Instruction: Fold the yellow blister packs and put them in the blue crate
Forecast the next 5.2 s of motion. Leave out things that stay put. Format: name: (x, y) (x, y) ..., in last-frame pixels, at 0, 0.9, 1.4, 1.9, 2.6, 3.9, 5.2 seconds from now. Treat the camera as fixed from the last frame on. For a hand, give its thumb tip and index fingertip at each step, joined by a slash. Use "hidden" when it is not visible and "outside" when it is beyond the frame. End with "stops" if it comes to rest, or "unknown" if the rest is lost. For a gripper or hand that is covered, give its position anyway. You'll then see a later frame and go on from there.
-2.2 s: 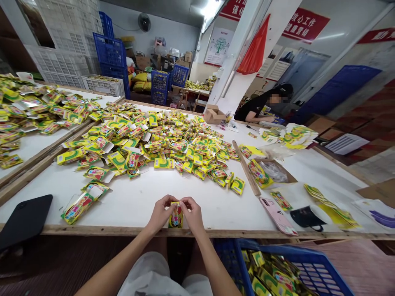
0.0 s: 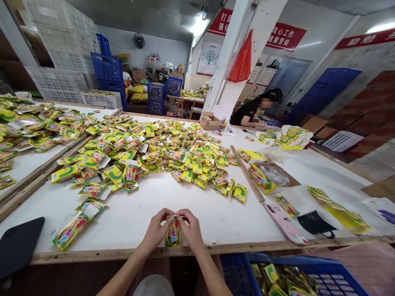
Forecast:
yellow blister pack: (173, 232) (208, 233) hidden hidden hidden hidden hidden
yellow blister pack: hidden hidden (140, 179) (174, 229) (167, 235) hidden hidden
yellow blister pack: hidden hidden hidden hidden hidden (141, 194) (181, 220)
left hand: (173, 217)/(174, 215) (161, 204)/(160, 197) (141, 185)/(137, 174) (173, 226)/(171, 213) (166, 219)/(168, 218) (132, 171)/(127, 165) (173, 227)/(179, 215)
right hand: (179, 216)/(176, 214) (202, 226)/(201, 222) (227, 241)/(229, 238) (180, 224)/(180, 216) (172, 217)/(170, 218) (240, 234)/(240, 233) (192, 223)/(190, 220)

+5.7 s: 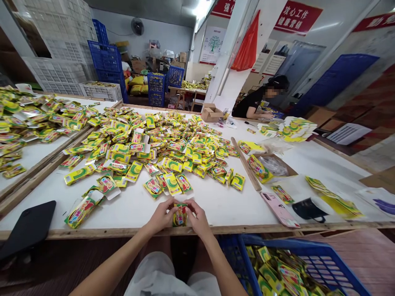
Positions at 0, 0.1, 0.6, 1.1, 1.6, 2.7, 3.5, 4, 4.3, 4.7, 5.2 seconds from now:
yellow blister pack: (172, 184) (172, 184) (172, 184) (172, 184) (169, 177) (176, 214) hidden hidden hidden hidden hidden
yellow blister pack: (184, 184) (184, 184) (184, 184) (184, 184) (184, 184) (184, 184) (189, 187) (182, 210) (177, 215) stops
left hand: (178, 207)/(182, 206) (178, 204)/(182, 201) (180, 203)/(182, 203) (178, 205)/(181, 203) (173, 180)/(174, 174) (176, 201)/(178, 201) (187, 192)/(199, 179) (185, 205)/(183, 196) (178, 204)/(180, 206) stops
right hand: (186, 207)/(183, 203) (185, 203)/(182, 203) (184, 204)/(182, 203) (184, 205)/(182, 203) (252, 237)/(252, 234) (181, 201)/(180, 200) (261, 234)/(260, 234) (190, 206)/(192, 201) (184, 206)/(182, 204) (183, 204)/(180, 204) (182, 204)/(181, 204)

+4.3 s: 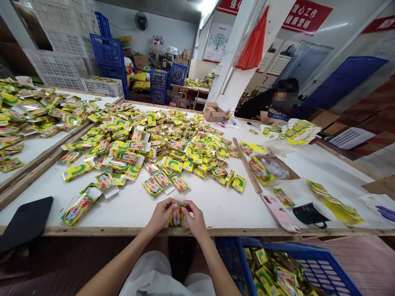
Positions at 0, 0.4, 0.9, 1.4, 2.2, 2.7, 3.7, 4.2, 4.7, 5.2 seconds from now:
yellow blister pack: (152, 187) (152, 187) (152, 187) (152, 186) (169, 215) (170, 216) hidden hidden hidden hidden
yellow blister pack: (163, 180) (163, 180) (163, 180) (163, 180) (163, 180) (163, 180) (166, 185) (171, 208) (168, 214) (167, 216)
left hand: (178, 204)/(179, 206) (177, 204)/(180, 204) (177, 206)/(180, 204) (155, 189)/(150, 179) (170, 206)/(170, 206) (172, 205)/(173, 203) (163, 192)/(173, 180) (175, 208)/(169, 196) (167, 208)/(169, 201) (168, 204)/(169, 202)

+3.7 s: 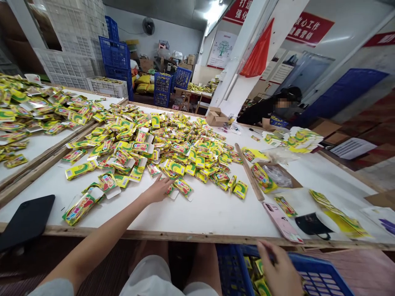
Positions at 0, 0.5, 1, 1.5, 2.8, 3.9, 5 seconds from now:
yellow blister pack: (169, 188) (174, 212) (171, 218) (170, 220) hidden hidden hidden
yellow blister pack: (183, 188) (183, 188) (183, 188) (183, 188) (185, 212) (180, 219) hidden
yellow blister pack: hidden hidden hidden hidden (171, 173) (171, 173) (175, 182)
left hand: (165, 194)/(176, 183) (177, 212)/(172, 199) (170, 211)/(172, 204) (170, 207)/(172, 206) (187, 209)/(184, 196) (182, 206)/(182, 206) (178, 181)/(178, 184)
right hand: (260, 244)/(260, 244) (181, 208)/(183, 204) (179, 205)/(177, 205) (176, 207)/(174, 206) (192, 211)/(194, 206) (186, 205)/(184, 207) (202, 221)/(204, 213)

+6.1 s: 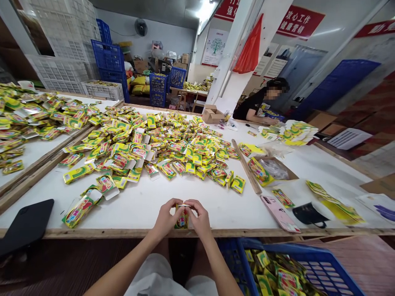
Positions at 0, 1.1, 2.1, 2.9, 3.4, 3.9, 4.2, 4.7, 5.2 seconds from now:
yellow blister pack: (167, 170) (171, 171) (175, 215) (176, 215) hidden hidden hidden hidden hidden
yellow blister pack: (152, 170) (152, 170) (152, 170) (152, 170) (152, 170) (153, 170) (175, 202) (177, 215) (175, 216)
left hand: (181, 207)/(184, 204) (170, 170)/(167, 168) (175, 204)/(178, 203) (172, 202)/(176, 201) (150, 173)/(157, 174) (158, 174)/(158, 176) (170, 190)/(170, 193) (175, 207)/(175, 199) (176, 205)/(177, 201)

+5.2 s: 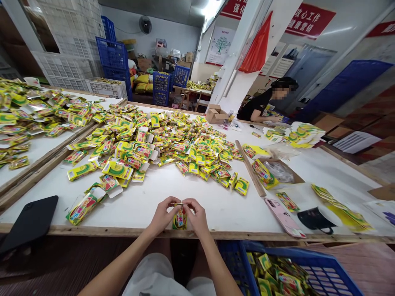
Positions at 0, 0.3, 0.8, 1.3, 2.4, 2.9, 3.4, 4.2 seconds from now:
yellow blister pack: (117, 169) (117, 169) (117, 169) (117, 169) (177, 215) (182, 215) hidden hidden
yellow blister pack: (138, 176) (138, 176) (138, 176) (138, 176) (138, 176) (138, 176) (139, 173) (180, 216)
left hand: (180, 206)/(180, 202) (181, 202)/(181, 202) (176, 205)/(181, 201) (126, 170)/(129, 166) (179, 201)/(180, 201) (174, 203)/(177, 198) (142, 178)/(145, 177) (177, 208)/(178, 205)
right hand: (185, 204)/(183, 202) (185, 202)/(183, 203) (190, 207)/(188, 206) (264, 239)/(264, 237) (183, 202)/(182, 203) (190, 207)/(188, 205) (252, 235)/(251, 234) (186, 208)/(186, 205)

